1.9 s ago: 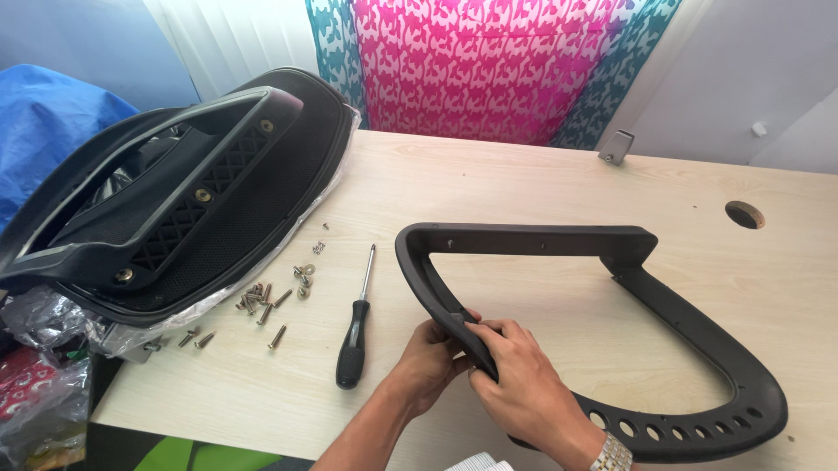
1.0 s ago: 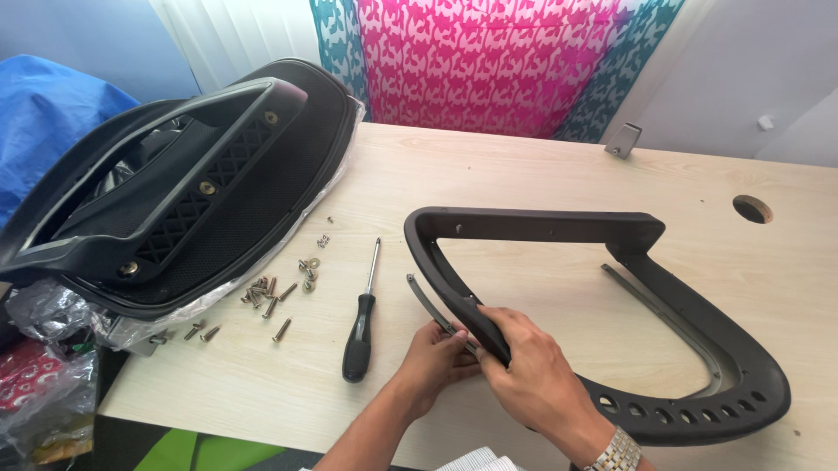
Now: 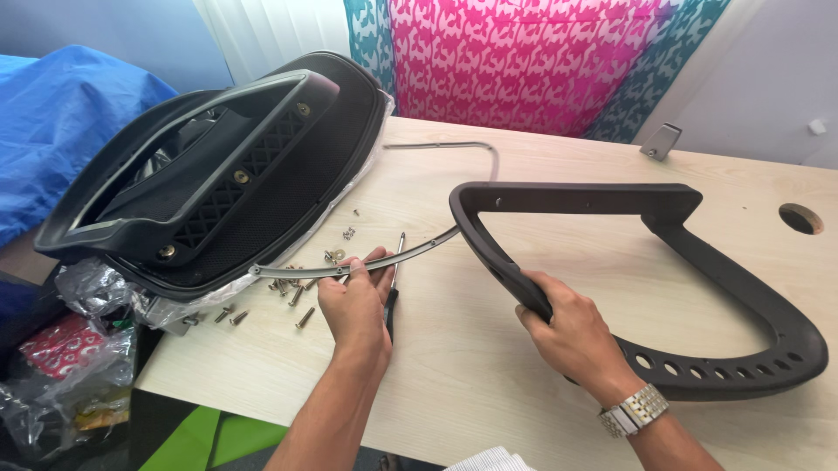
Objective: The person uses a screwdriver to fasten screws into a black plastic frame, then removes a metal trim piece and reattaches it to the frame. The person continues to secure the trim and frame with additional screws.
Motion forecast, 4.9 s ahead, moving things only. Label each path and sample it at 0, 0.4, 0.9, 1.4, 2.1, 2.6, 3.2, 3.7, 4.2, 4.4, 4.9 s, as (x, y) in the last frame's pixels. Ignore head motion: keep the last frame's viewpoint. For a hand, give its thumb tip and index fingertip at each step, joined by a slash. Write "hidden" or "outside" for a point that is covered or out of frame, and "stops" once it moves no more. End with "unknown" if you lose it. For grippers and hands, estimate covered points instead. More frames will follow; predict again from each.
black plastic armrest frame: (634, 288) (638, 289) (642, 291) (620, 289) (620, 289) (620, 289) (620, 289) (620, 289) (627, 286) (630, 284) (549, 227)
curved silver metal trim: (439, 239) (428, 214) (474, 228) (484, 275) (430, 286) (351, 286) (347, 265) (359, 244) (359, 253) stops
left hand: (355, 262)/(359, 259) (335, 255)/(338, 251) (365, 253)/(370, 249) (332, 269)/(343, 262) (381, 258)/(392, 251) (357, 224)/(371, 230) (343, 269)/(330, 253) (371, 274)/(359, 261) (497, 265)/(475, 278) (498, 273)/(487, 275) (433, 277)/(429, 279)
right hand: (515, 310)/(524, 282) (521, 316)/(518, 280) (515, 325)/(513, 291) (559, 234)/(530, 222) (536, 269)/(519, 289) (459, 349)/(457, 340) (419, 351)/(424, 341) (427, 360)/(432, 343) (609, 355)/(556, 382) (572, 355)/(560, 361) (580, 324)/(558, 327)

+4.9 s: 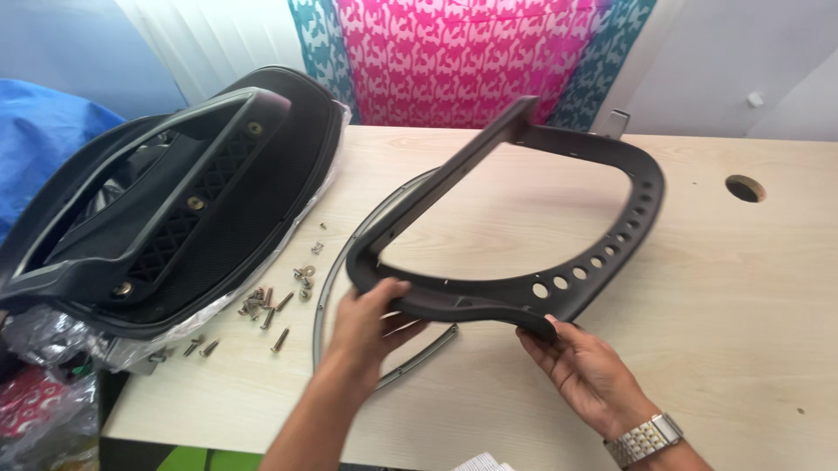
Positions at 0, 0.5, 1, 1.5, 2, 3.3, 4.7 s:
black plastic armrest frame: (513, 225) (397, 250) (394, 250) (382, 240) stops
black armrest frame with silver trim: (138, 196) (138, 196) (138, 196) (138, 196) (138, 196) (141, 201) (579, 140)
left hand: (404, 286)/(401, 288) (310, 341)/(319, 341) (305, 331)/(316, 336) (296, 317)/(310, 318) (247, 296)/(258, 296) (113, 267)/(117, 268) (421, 239)/(404, 235)
right hand: (555, 317)/(534, 322) (479, 283)/(468, 293) (471, 280)/(459, 291) (457, 270)/(447, 283) (472, 258)/(499, 253) (167, 210)/(187, 231) (599, 212)/(619, 201)

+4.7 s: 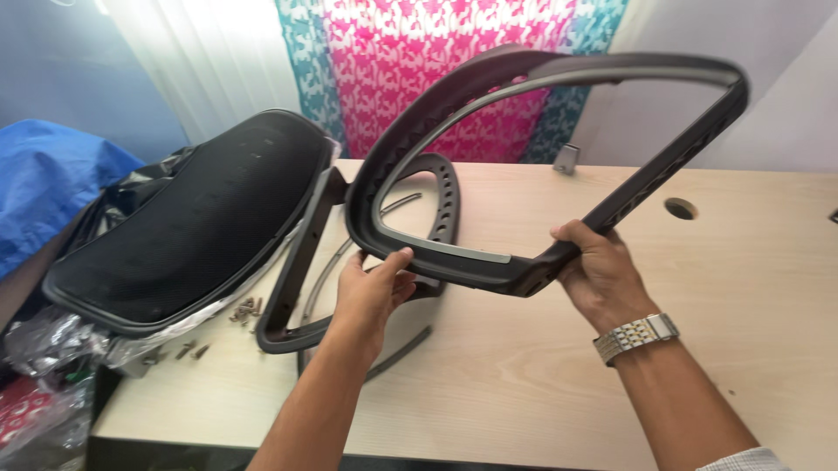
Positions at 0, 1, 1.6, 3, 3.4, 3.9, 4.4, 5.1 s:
curved silver metal trim: (327, 270) (327, 270) (327, 270) (327, 270) (327, 270) (308, 284) (320, 287) (320, 287)
black armrest frame with silver trim: (537, 170) (541, 217) (576, 275) (574, 282) stops
black-handled screwdriver: (343, 326) (343, 326) (343, 326) (348, 332) (344, 336) (342, 337) (336, 355) (270, 416)
left hand: (408, 253)/(391, 252) (398, 183)/(455, 203) (488, 295)/(492, 305) (361, 380)/(332, 379) (352, 377)/(324, 367) (341, 375)/(319, 370) (326, 395)/(310, 398) (245, 466)/(235, 463)
right hand: (557, 229)/(573, 220) (611, 267)/(620, 231) (623, 306)/(631, 291) (489, 356)/(487, 343) (404, 415)/(397, 397) (362, 396)/(372, 378) (371, 351)/(380, 332) (356, 295)/(359, 305)

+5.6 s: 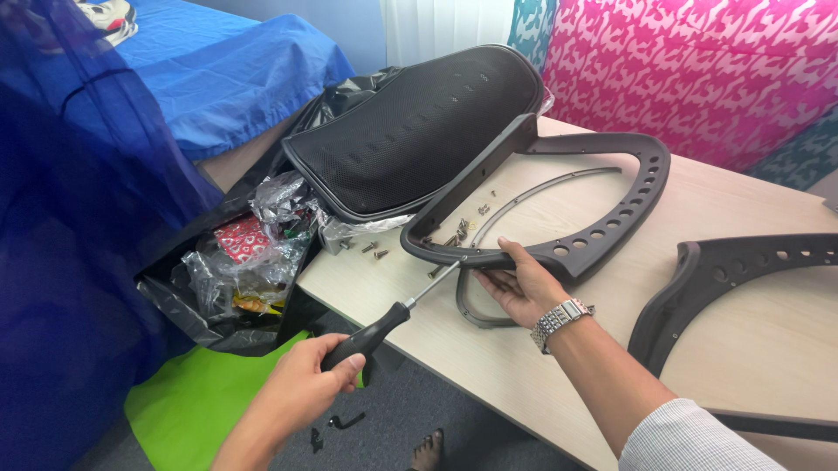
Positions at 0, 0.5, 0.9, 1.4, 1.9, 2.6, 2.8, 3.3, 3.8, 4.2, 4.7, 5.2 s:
black plastic armrest frame: (543, 203) (525, 203) stops
black armrest frame with silver trim: (759, 334) (759, 334) (759, 334) (792, 330) (808, 336) (801, 331) (802, 331) (799, 333) stops
black-handled screwdriver: (390, 319) (483, 284) (665, 302) outside (826, 376) (772, 345) (787, 354) (797, 374) (798, 368) (785, 356) (781, 350) (786, 357)
left hand: (364, 359)/(361, 366) (466, 317)/(465, 329) (606, 357)/(591, 356) (628, 379)/(614, 381) (628, 379)/(633, 388) (626, 374)/(628, 379) (626, 373)/(629, 379) (623, 374)/(628, 379) (625, 373)/(630, 378) (622, 373)/(625, 376) stops
right hand: (501, 240)/(491, 254) (517, 276)/(487, 293) (653, 321)/(636, 321) outside (772, 350)/(803, 323) (708, 336)/(724, 284) (717, 348)/(727, 293) (728, 351)/(719, 299) (762, 332)/(751, 279) (745, 317)/(745, 274) (723, 325)/(725, 281) (732, 328)/(740, 289)

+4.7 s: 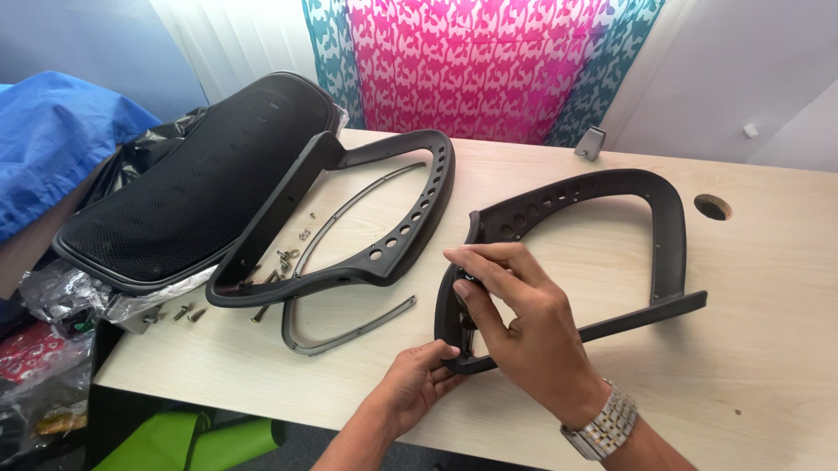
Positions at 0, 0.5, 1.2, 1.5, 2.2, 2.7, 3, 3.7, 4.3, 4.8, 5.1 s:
black armrest frame with silver trim: (568, 267) (567, 268) (574, 272) (579, 274) (582, 276) (585, 275) (582, 274) (577, 270) (580, 275) (587, 272) (589, 273)
black-handled screwdriver: (467, 304) (476, 306) (483, 308) (484, 310) (487, 317) (491, 311) (493, 315) (496, 311) (507, 303) (488, 316) (490, 311)
right hand: (459, 291)/(450, 253) (467, 290)/(463, 256) (481, 290)/(467, 255) (470, 297)/(465, 259) (480, 300)/(463, 264) (479, 297)/(467, 260) (469, 303)/(469, 269) (478, 296)/(472, 266) (498, 294)/(497, 256) (465, 309)/(461, 270) (473, 298)/(461, 260)

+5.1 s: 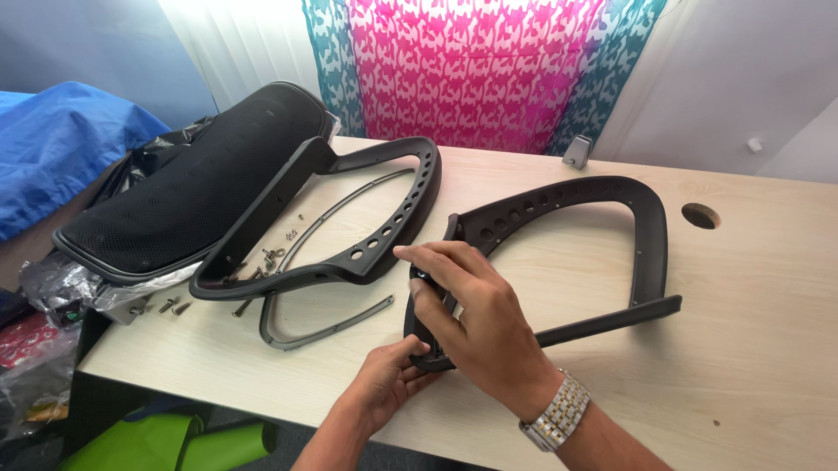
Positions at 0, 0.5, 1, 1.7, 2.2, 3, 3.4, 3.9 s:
black-handled screwdriver: (428, 296) (430, 286) (429, 294) (423, 294) (421, 294) (434, 290) (445, 290) (441, 293)
right hand: (412, 282)/(402, 246) (423, 270)/(413, 236) (408, 283)/(408, 250) (420, 273)/(405, 244) (408, 282)/(396, 255) (432, 278)/(422, 252) (450, 265)/(435, 240) (443, 273)/(426, 254)

